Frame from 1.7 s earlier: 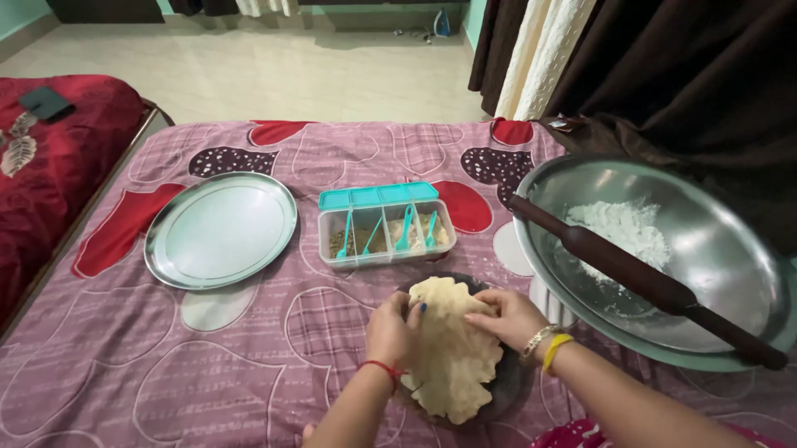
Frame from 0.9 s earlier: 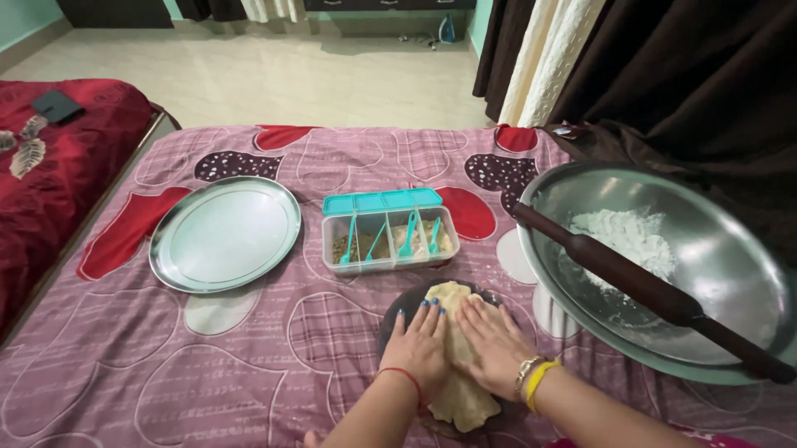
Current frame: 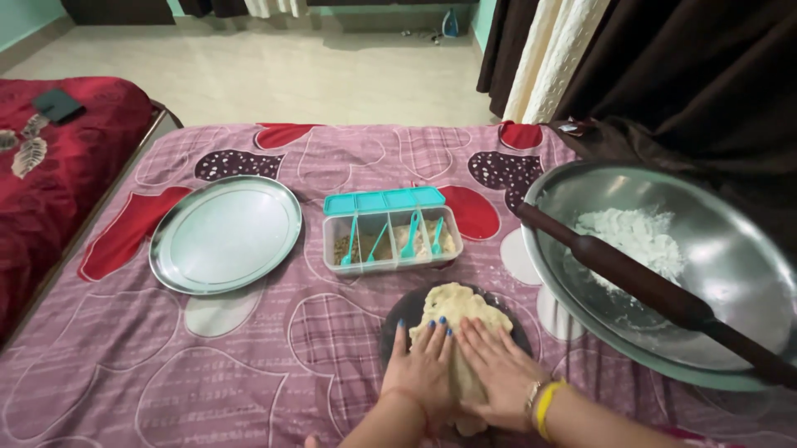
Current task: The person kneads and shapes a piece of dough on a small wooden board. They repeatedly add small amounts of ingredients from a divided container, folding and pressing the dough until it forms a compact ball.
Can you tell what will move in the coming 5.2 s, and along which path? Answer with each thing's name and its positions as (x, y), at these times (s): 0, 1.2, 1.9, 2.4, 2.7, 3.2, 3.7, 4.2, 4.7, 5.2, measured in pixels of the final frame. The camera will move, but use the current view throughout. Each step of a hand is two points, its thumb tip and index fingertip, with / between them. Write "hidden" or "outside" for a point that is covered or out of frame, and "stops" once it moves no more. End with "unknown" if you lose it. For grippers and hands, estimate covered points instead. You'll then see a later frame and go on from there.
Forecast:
flattened dough: (461, 355) (459, 347) (459, 351) (461, 357) (469, 369) (464, 345) (479, 336) stops
left hand: (472, 406)/(448, 331) outside/(458, 411) (456, 416)/(447, 379) (449, 365)/(443, 350) (448, 345)/(445, 353) (450, 351)/(445, 333) (476, 371)/(478, 356) (475, 367)/(470, 354) (461, 356)/(459, 349) (458, 354)/(454, 345)
right hand: (464, 405)/(461, 329) outside/(466, 414) (469, 400)/(454, 361) (469, 362)/(445, 324) (465, 333)/(444, 301) (476, 342)/(452, 304) (410, 238)/(402, 236) (420, 229)/(421, 225) (424, 243)/(425, 240) (426, 248)/(424, 243)

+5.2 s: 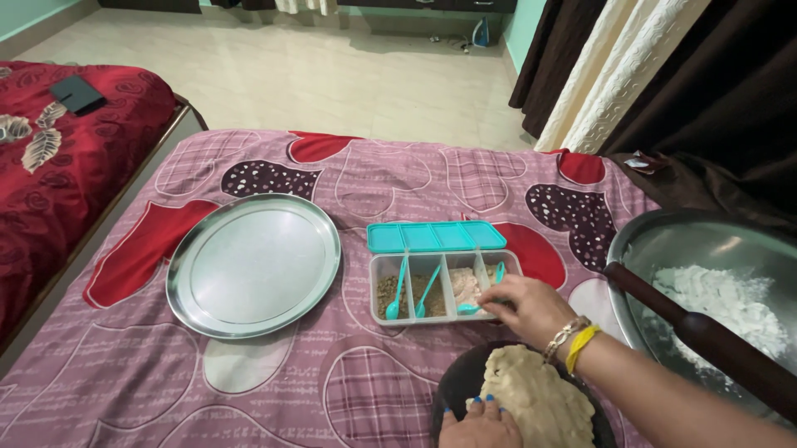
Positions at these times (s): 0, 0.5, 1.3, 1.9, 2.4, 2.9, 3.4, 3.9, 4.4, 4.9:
flattened dough: (534, 398) (535, 398) (537, 402) (542, 397) (537, 397) (532, 412) (523, 436) stops
small turquoise plastic spoon: (474, 307) (474, 282) (479, 299) (400, 287) (387, 289) stops
left hand: (507, 419)/(499, 403) (504, 419)/(493, 401) (507, 423)/(495, 403) (514, 428)/(500, 405) (467, 435)/(479, 404) unknown
right hand: (489, 301)/(485, 294) (487, 291)/(483, 284) (505, 305)/(492, 290) (424, 261)/(424, 253) (459, 309)/(456, 303) (463, 300)/(462, 294) (501, 294)/(501, 287) (542, 362)/(545, 349) (535, 360)/(539, 348) (543, 398)/(546, 385)

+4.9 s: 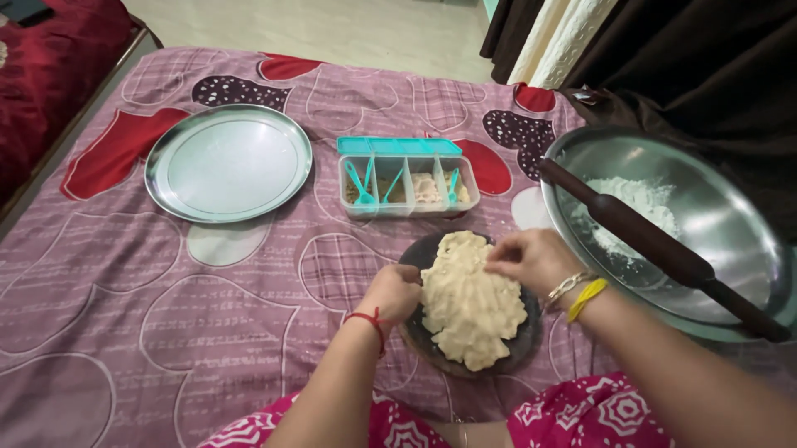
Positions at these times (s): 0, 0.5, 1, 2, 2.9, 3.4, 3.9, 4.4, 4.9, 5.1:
right hand: (487, 261)/(491, 253) (485, 302)/(487, 294) (483, 301)/(485, 293) (492, 273)/(497, 265) (457, 317)/(482, 252) (497, 372)/(474, 340) (470, 245)/(459, 246) (431, 201)/(429, 198) (468, 219)/(467, 214) (479, 232)/(479, 225)

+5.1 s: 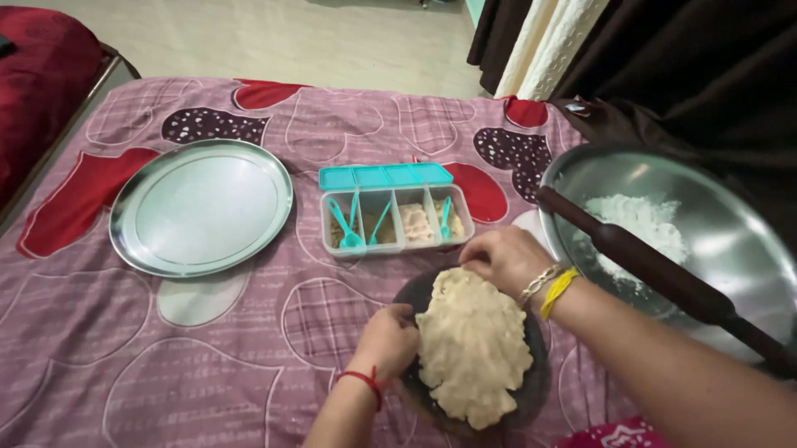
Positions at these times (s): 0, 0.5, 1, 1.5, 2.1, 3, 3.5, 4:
left hand: (409, 328)/(408, 309) (411, 332)/(410, 313) (411, 335)/(411, 315) (420, 330)/(416, 316) (430, 333)/(422, 328) (420, 343)/(423, 340) stops
right hand: (470, 269)/(470, 261) (481, 361)/(477, 348) (508, 369)/(501, 355) (495, 299)/(477, 289) (404, 236)/(407, 229) (524, 309)/(519, 299) (465, 351)/(463, 339) (505, 283)/(505, 276)

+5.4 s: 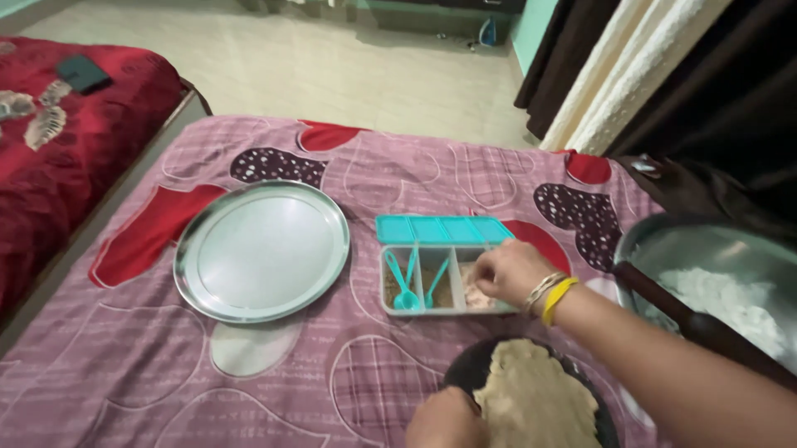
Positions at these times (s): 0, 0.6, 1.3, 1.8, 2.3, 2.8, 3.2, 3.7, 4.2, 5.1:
left hand: (474, 422)/(470, 411) (469, 423)/(469, 407) (460, 407)/(471, 398) (465, 411)/(473, 403) (474, 411)/(469, 401) (480, 402)/(472, 406) (477, 410)/(465, 409) (469, 397)/(469, 401) (477, 408)/(467, 384) (485, 411)/(473, 402)
right hand: (482, 284)/(481, 282) (572, 360)/(572, 351) (595, 419)/(591, 411) (563, 385)/(564, 372) (470, 285)/(459, 282) (434, 297)/(429, 288) (440, 294)/(433, 297) (541, 355)/(537, 341) (568, 368)/(568, 353) (527, 397)/(526, 388)

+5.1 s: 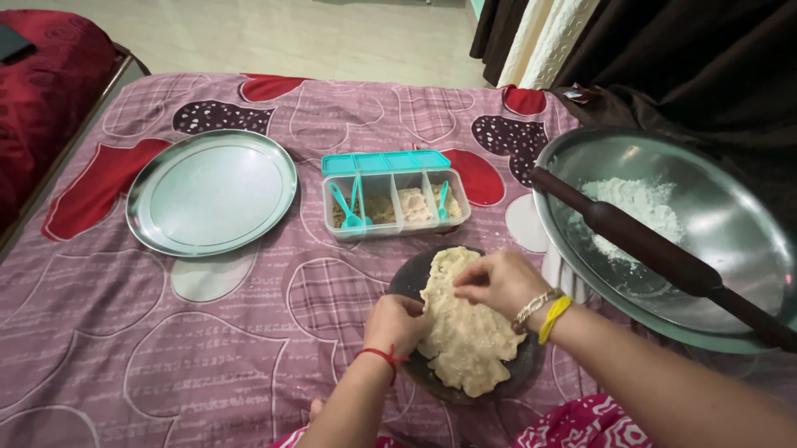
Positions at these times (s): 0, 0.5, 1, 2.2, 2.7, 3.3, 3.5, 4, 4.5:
left hand: (430, 314)/(421, 310) (433, 321)/(422, 322) (428, 320)/(417, 320) (419, 319)/(410, 317) (420, 325)/(413, 318) (417, 323)/(415, 316) (416, 320)/(417, 314) (420, 323)/(418, 315) (419, 317)/(411, 323)
right hand: (458, 291)/(459, 286) (501, 276)/(501, 268) (455, 336)/(455, 329) (453, 267)/(450, 263) (481, 295)/(475, 286) (487, 303)/(476, 295) (441, 259)/(435, 247) (382, 207)/(384, 213) (468, 300)/(468, 299)

